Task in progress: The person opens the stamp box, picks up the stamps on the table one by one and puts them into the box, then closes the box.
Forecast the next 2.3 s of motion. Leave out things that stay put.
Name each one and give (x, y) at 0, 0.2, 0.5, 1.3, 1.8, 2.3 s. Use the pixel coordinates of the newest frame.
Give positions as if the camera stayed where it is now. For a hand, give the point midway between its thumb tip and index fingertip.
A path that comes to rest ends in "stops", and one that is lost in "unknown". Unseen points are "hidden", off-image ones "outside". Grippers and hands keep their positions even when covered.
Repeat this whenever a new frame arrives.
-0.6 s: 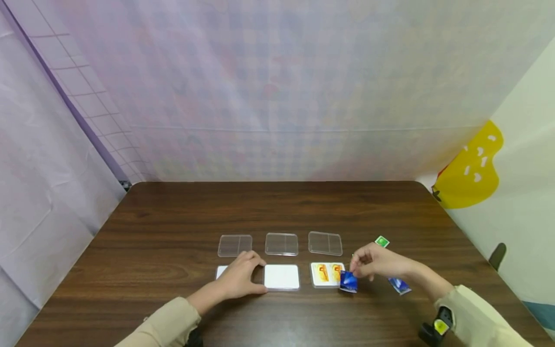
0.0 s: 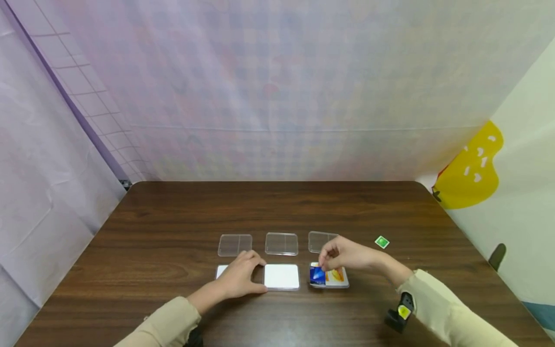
blue stamp: (317, 277) (307, 275) (292, 273) (274, 275) (273, 275) hidden
right hand: (328, 266) (319, 264) (304, 264) (287, 264) (286, 264) unknown

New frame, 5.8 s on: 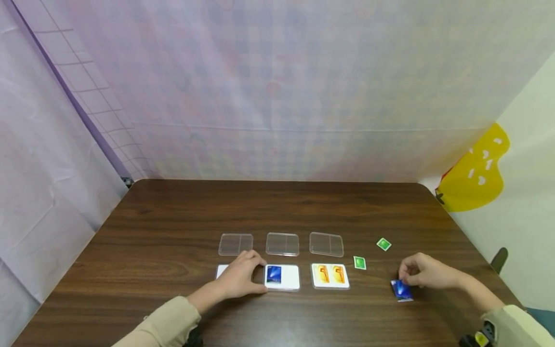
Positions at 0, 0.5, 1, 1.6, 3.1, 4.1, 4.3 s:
blue stamp: (401, 290) (388, 289) (361, 278) (324, 270) (291, 275) stops
right hand: (406, 278) (398, 277) (371, 266) (335, 259) (303, 264) stops

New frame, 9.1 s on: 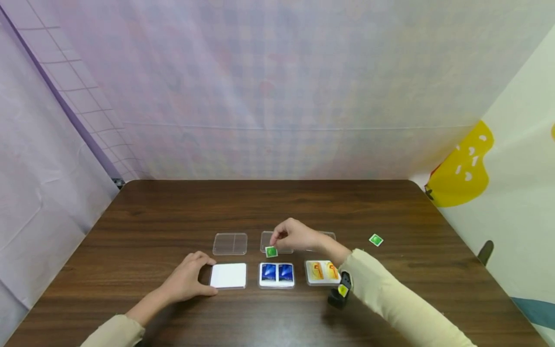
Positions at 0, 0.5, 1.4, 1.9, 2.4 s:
green stamp: hidden (242, 260) (220, 275) stops

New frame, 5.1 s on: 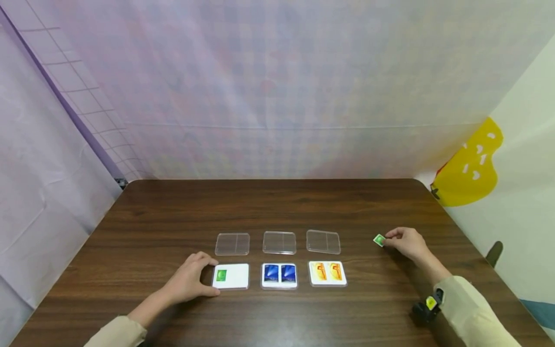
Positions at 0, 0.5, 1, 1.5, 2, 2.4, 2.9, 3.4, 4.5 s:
green stamp: (380, 240) (379, 241) (378, 241) (377, 241) (377, 240) (377, 241) (378, 243) (377, 244) (352, 236)
right hand: (390, 239) (389, 241) (388, 241) (386, 239) (383, 239) (384, 240) (385, 240) (386, 239) (361, 230)

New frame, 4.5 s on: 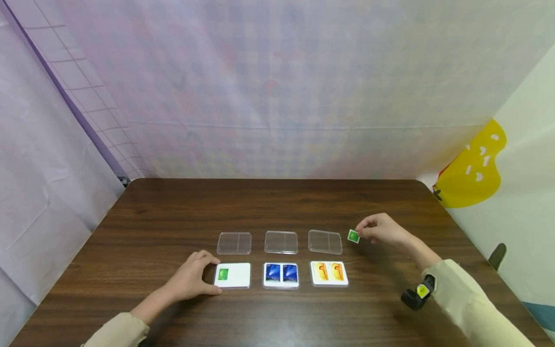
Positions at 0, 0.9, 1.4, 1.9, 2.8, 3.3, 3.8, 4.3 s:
green stamp: (354, 236) (287, 246) (258, 261) (243, 272) stops
right hand: (362, 230) (298, 240) (269, 255) (255, 266) (253, 263) (254, 260) (261, 245) (258, 237)

